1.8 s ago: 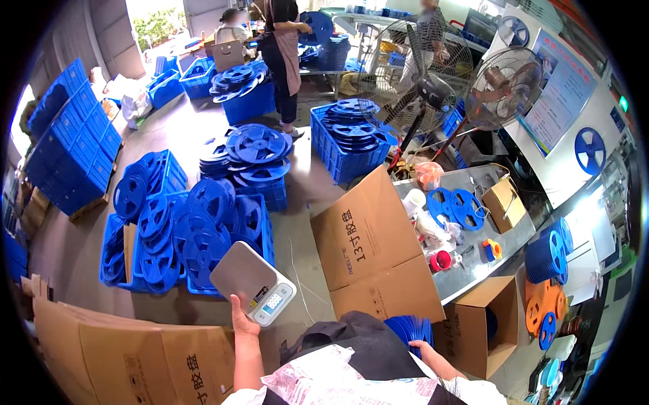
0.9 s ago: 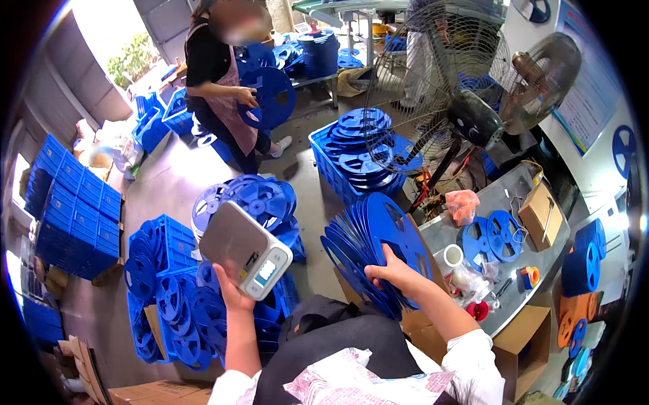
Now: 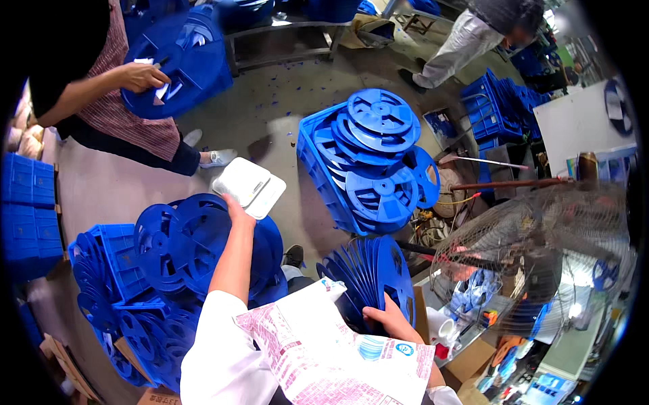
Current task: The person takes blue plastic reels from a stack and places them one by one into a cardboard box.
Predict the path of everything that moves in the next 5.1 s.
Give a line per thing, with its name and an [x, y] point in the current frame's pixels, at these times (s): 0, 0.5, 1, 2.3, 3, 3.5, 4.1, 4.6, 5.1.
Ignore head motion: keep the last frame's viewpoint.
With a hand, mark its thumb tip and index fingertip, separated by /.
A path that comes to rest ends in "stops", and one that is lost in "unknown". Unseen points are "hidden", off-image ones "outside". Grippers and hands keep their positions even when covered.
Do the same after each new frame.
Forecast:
white digital scale: [248, 187] [240, 173] [241, 125] [258, 135] [258, 115] [258, 115] hidden hidden hidden
stack of blue plastic reels: [369, 281] [357, 160] [359, 86] [329, 124] [354, 128] [398, 205] [364, 359] [358, 401] outside
red and white plastic pouch: [335, 349] [335, 349] [335, 349] [335, 349] outside [485, 3] [507, 353] outside outside
left hand: [224, 193]/[240, 184] [214, 179]/[230, 168] [235, 119]/[233, 125] [252, 129]/[249, 129] outside [472, 7]/[523, 63] [498, 343]/[487, 379] outside outside
right hand: [363, 309]/[366, 295] [375, 188]/[376, 179] [371, 101]/[375, 109] [362, 82]/[361, 99] [380, 135]/[362, 136] [387, 252]/[385, 241] [353, 352]/[345, 350] outside/[345, 400] outside

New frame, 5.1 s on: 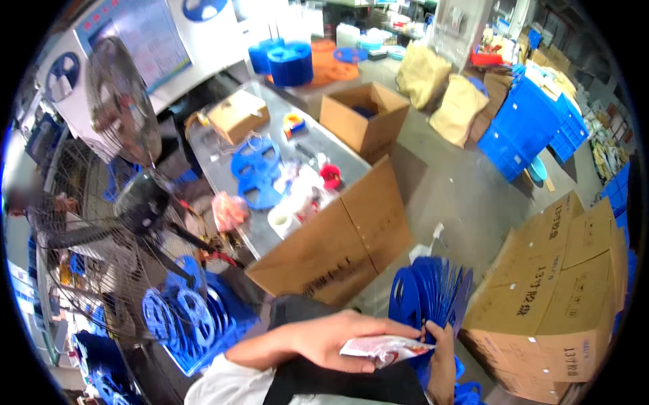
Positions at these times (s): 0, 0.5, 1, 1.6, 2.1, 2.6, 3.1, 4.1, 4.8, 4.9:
stack of blue plastic reels: [429, 296] [493, 247] [518, 197] [506, 123] [466, 86] [416, 64] [398, 44] [397, 48] stops
red and white plastic pouch: [385, 348] [491, 262] [537, 180] [542, 116] [501, 77] [458, 44] [447, 27] stops
left hand: [371, 368]/[414, 332] [501, 246]/[518, 224] [539, 151]/[544, 135] [536, 88]/[533, 80] [487, 55]/[484, 50] [455, 30]/[450, 26] [436, 14]/[425, 15] [423, 64]/[412, 62] [461, 18]/[438, 13] [457, 19]/[440, 14]
right hand: [429, 324]/[428, 321] [508, 266]/[494, 262] [532, 205]/[522, 203] [515, 127]/[511, 130] [476, 84]/[472, 86] [426, 57]/[419, 64] [405, 40]/[401, 44] [397, 29]/[395, 33] [397, 33]/[397, 36] [395, 34]/[395, 39]

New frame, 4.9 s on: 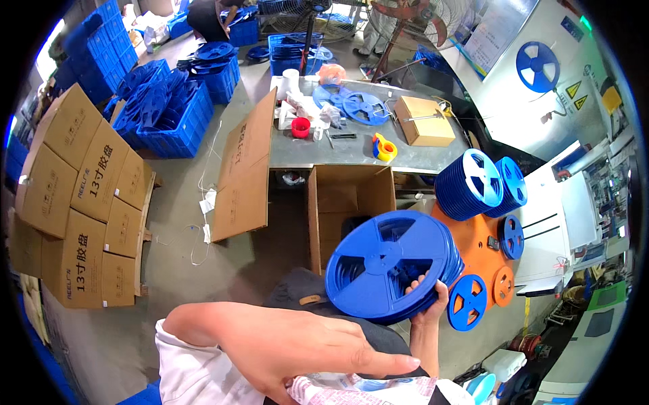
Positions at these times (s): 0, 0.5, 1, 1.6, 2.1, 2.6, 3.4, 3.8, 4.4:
stack of blue plastic reels: [392, 266] [386, 255] [379, 255] [379, 252] [378, 248] [389, 224] [392, 246] [403, 251] [398, 250]
red and white plastic pouch: [357, 391] [344, 364] [276, 276] [284, 269] [269, 269] [256, 273] [312, 288] [333, 293] [331, 323]
blue plastic reel: [386, 264] [376, 251] [368, 252] [368, 249] [366, 243] [385, 216] [380, 243] [385, 243] [380, 248]
left hand: outside/[403, 362] [312, 390]/[375, 351] [269, 311]/[288, 273] [269, 297]/[291, 267] [261, 292]/[278, 255] [255, 302]/[271, 257] [312, 333]/[343, 268] [327, 350]/[370, 285] [290, 378]/[353, 295]
right hand: [439, 281]/[429, 275] [427, 275]/[414, 273] [415, 268]/[405, 272] [418, 265]/[405, 269] [411, 263]/[400, 265] [432, 220]/[428, 227] [422, 237]/[418, 244] [408, 257]/[405, 262] [406, 276]/[400, 273]

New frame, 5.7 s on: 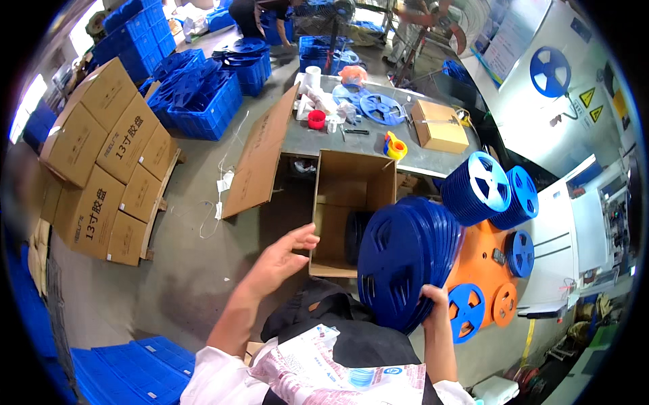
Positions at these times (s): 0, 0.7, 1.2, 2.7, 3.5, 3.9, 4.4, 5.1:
stack of blue plastic reels: [408, 263] [398, 260] [399, 262] [399, 293] [401, 300] [410, 314] [410, 333] [419, 340]
blue plastic reel: [391, 265] [399, 254] [397, 256] [337, 226] [363, 221] hidden hidden hidden
blue plastic reel: hidden hidden hidden [397, 276] [406, 283] [415, 307] [410, 330] [423, 333]
left hand: [309, 262]/[312, 227] [329, 271]/[347, 264] [330, 269]/[339, 265] [327, 243]/[328, 240] [348, 241]/[352, 232] [348, 295]/[370, 300] [386, 312]/[404, 291] [358, 329]/[377, 331]
right hand: [424, 289]/[419, 280] [456, 291]/[444, 284] [455, 283]/[441, 271] [418, 318]/[407, 316] [438, 334]/[424, 327] [445, 364]/[435, 355] [443, 380]/[431, 374] [459, 373]/[449, 365]

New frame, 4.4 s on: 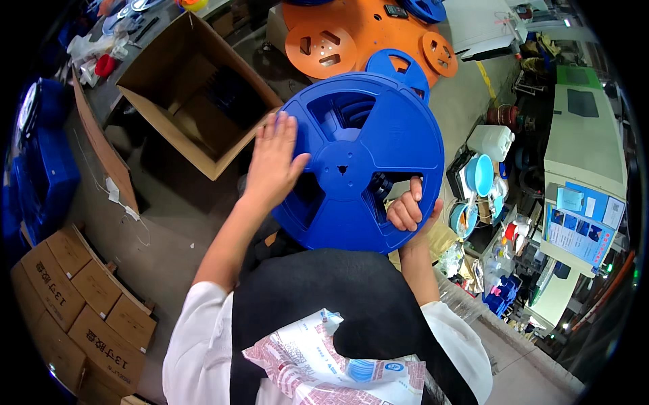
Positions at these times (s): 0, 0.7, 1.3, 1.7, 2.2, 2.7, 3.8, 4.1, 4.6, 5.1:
stack of blue plastic reels: [353, 164] [371, 161] [381, 169] [352, 162] [329, 158] [340, 161] [379, 176] [373, 180] [339, 164] [331, 159]
blue plastic reel: [347, 165] [369, 152] [259, 118] [207, 114] [219, 115] [229, 91] hidden hidden hidden hidden
blue plastic reel: hidden hidden [374, 163] [344, 156] [319, 149] [338, 152] [292, 136] [243, 134] [193, 121] [219, 118]
blue plastic reel: hidden hidden hidden hidden hidden hidden [369, 176] [366, 177] [333, 162] [324, 160]
left hand: [302, 161]/[299, 122] [295, 201]/[316, 186] [226, 186]/[227, 170] [187, 170]/[189, 159] [225, 122]/[222, 119] [242, 125]/[241, 105] [256, 208]/[258, 196] [222, 206]/[217, 194] [195, 170]/[192, 161] [226, 130]/[223, 125]
right hand: [443, 199]/[421, 197] [455, 173]/[435, 170] [418, 161]/[405, 159] [392, 156]/[379, 157] [367, 170]/[358, 172] [413, 185]/[392, 183] [419, 169]/[397, 167] [415, 173]/[398, 172] [386, 157]/[371, 161] [367, 166]/[356, 170]

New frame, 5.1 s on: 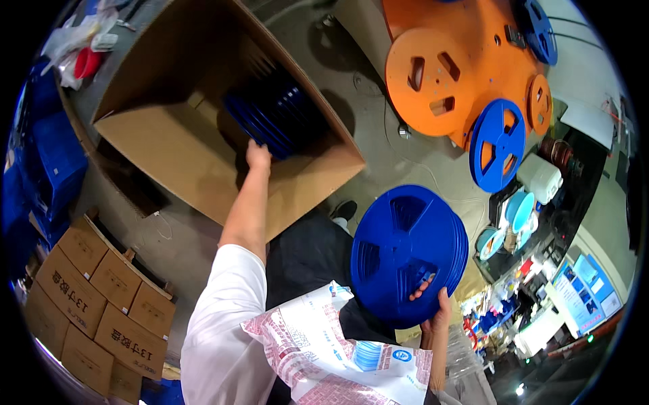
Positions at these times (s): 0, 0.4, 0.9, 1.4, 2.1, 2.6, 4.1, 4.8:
stack of blue plastic reels: [409, 255] [426, 257] [444, 284] [468, 294] [426, 270] [405, 245] [456, 278] [413, 256]
blue plastic reel: [256, 126] [266, 137] hidden hidden hidden hidden hidden hidden
blue plastic reel: [400, 253] [425, 255] [454, 296] [401, 282] [250, 232] [242, 141] hidden hidden
blue plastic reel: hidden hidden hidden hidden [419, 267] [396, 244] [360, 271] [208, 216]
left hand: [266, 144]/[261, 134] [272, 169]/[263, 145] [360, 317]/[381, 319] [331, 337]/[332, 323] [252, 306]/[240, 289] [252, 162]/[246, 155] [312, 340]/[311, 322] [237, 288]/[229, 274]
right hand: [445, 287]/[432, 279] [484, 301]/[470, 294] [506, 308]/[494, 306] [481, 298]/[469, 286] [461, 272]/[447, 268] [435, 270]/[424, 261] [482, 288]/[467, 276] [459, 268]/[440, 258]

